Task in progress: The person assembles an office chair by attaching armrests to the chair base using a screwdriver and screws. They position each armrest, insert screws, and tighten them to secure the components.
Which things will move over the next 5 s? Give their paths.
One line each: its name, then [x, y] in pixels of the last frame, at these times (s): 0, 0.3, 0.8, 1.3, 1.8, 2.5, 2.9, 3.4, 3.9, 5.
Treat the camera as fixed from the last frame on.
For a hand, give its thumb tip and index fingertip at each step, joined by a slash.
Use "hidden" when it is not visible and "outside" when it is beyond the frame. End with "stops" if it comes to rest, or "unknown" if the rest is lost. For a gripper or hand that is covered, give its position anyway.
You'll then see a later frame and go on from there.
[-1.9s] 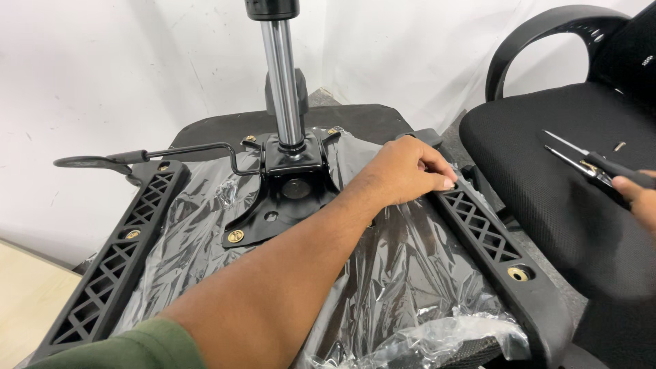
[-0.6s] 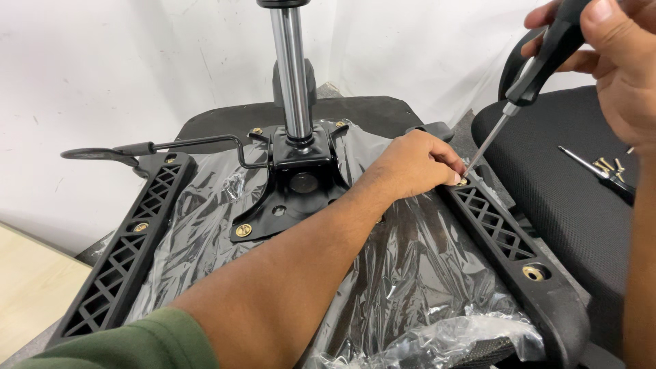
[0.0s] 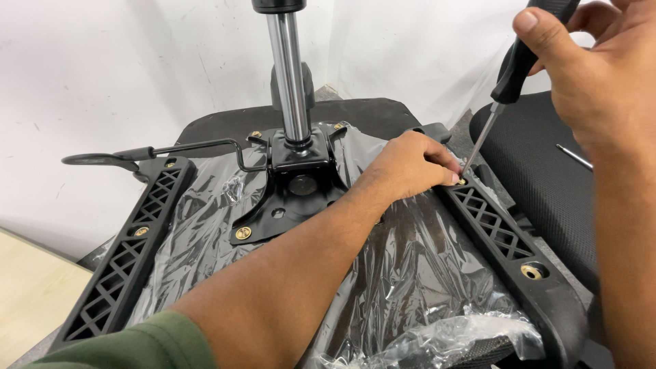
large black-handled screwdriver: [509, 82] [506, 78] [507, 75] [503, 76] [513, 76] [524, 78] [538, 78] [536, 72] [528, 79] [502, 78]
right hand: [536, 25]/outside [528, 24]/[535, 2] [517, 27]/outside [524, 35]/outside [531, 23]/outside [543, 36]/[573, 7] [556, 37]/[587, 2] [563, 13]/outside [559, 28]/outside [521, 20]/outside

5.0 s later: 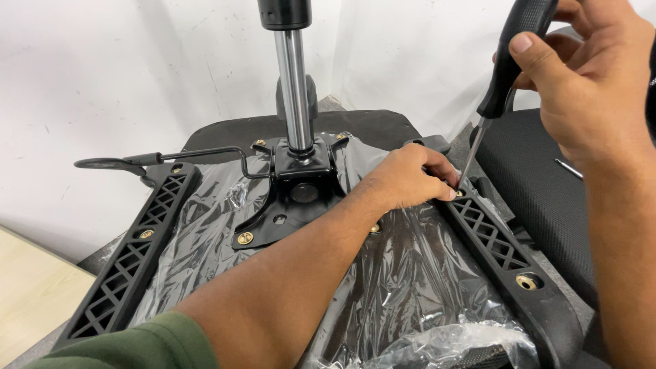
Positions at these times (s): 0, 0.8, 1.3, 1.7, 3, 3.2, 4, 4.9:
large black-handled screwdriver: [499, 92] [512, 93] [515, 93] [518, 88] [528, 87] [519, 90] [518, 87] [524, 89]
left hand: [450, 196]/[453, 184] [449, 198]/[456, 183] [450, 198]/[456, 183] [450, 195]/[455, 182] [465, 199]/[456, 186] stops
right hand: [517, 38]/[523, 0] [519, 46]/outside [536, 40]/outside [545, 24]/outside [556, 35]/outside [531, 42]/outside [523, 43]/outside [555, 45]/outside

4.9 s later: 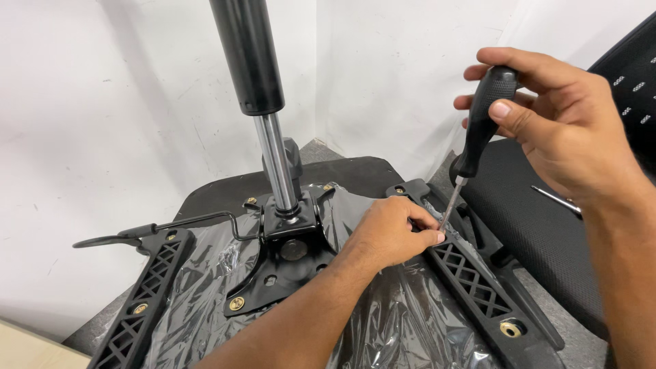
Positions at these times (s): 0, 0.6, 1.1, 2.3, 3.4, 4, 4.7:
large black-handled screwdriver: [474, 149] [459, 152] [456, 154] [458, 151] [455, 155] [475, 152] [477, 153]
right hand: [492, 112]/[485, 65] [473, 95]/[464, 59] [464, 113]/[454, 68] [457, 108]/[464, 62] [456, 108]/[458, 67] [471, 103]/[498, 64] [479, 118]/[492, 66]

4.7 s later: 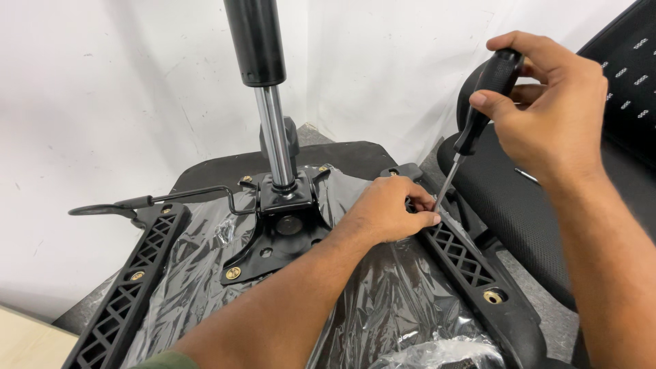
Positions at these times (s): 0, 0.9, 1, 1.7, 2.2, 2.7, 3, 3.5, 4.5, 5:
large black-handled screwdriver: [473, 129] [446, 126] [458, 125] [461, 127] [449, 126] [470, 126] [463, 127] [453, 126] [468, 133] [487, 132]
left hand: [435, 220]/[431, 205] [436, 213]/[426, 208] [436, 213]/[426, 205] [419, 214]/[431, 203] [418, 214]/[430, 205] [425, 211]/[428, 199] [427, 214]/[429, 203] [418, 209]/[429, 202] [452, 258]/[437, 197] [458, 258]/[439, 216]
right hand: [476, 96]/[491, 46] [446, 87]/[443, 54] [457, 80]/[463, 49] [477, 20]/[478, 70] [478, 41]/[456, 64] [489, 78]/[478, 38] [461, 75]/[465, 40] [455, 80]/[454, 45] [471, 114]/[496, 53] [503, 101]/[540, 59]

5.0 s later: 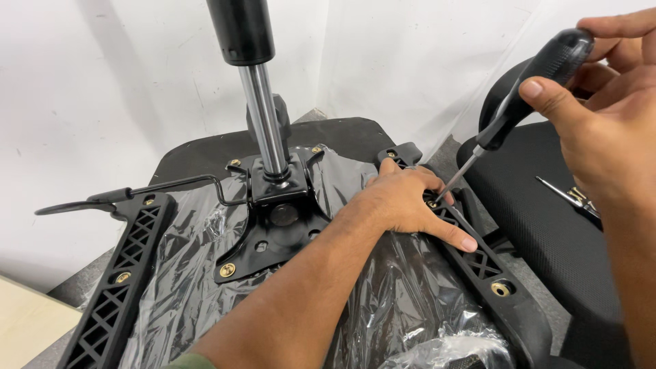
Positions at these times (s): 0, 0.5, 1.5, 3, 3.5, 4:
large black-handled screwdriver: [505, 119] [507, 125] [496, 111] [474, 99] [477, 95] [470, 96]
brass screw: [433, 204] [432, 205] [447, 192] [439, 190] stops
left hand: [464, 255]/[443, 207] [464, 249]/[440, 209] [457, 218]/[445, 194] [444, 197]/[434, 191] stops
right hand: [526, 83]/[577, 32] [516, 88]/[573, 43] [535, 40]/[529, 45] outside/[468, 5] [493, 4]/[476, 2] outside/[476, 2]

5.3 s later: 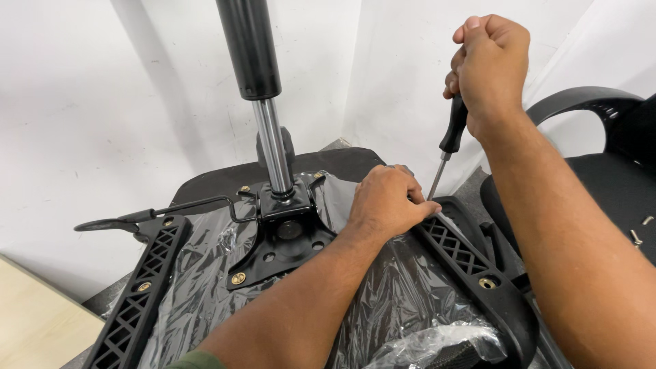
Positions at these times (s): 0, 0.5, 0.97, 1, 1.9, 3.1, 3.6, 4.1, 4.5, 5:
large black-handled screwdriver: [456, 123] [445, 127] [458, 128] [459, 127] [470, 130] [464, 131] [448, 132] [461, 128] [458, 130] [468, 131]
left hand: [438, 210]/[416, 209] [430, 211]/[415, 211] [426, 223]/[424, 210] [425, 223]/[423, 210] [422, 213]/[427, 203] [406, 209]/[423, 211] [409, 208]/[420, 208] [405, 207]/[419, 210] [402, 206]/[423, 206] [404, 208]/[424, 196]
right hand: [473, 14]/[458, 43] [444, 36]/[429, 41] [468, 28]/[461, 44] [472, 26]/[463, 43] [499, 46]/[482, 45] [463, 94]/[478, 49] [447, 113]/[455, 49] [442, 108]/[479, 47] [452, 117]/[482, 46] [466, 121]/[524, 56]

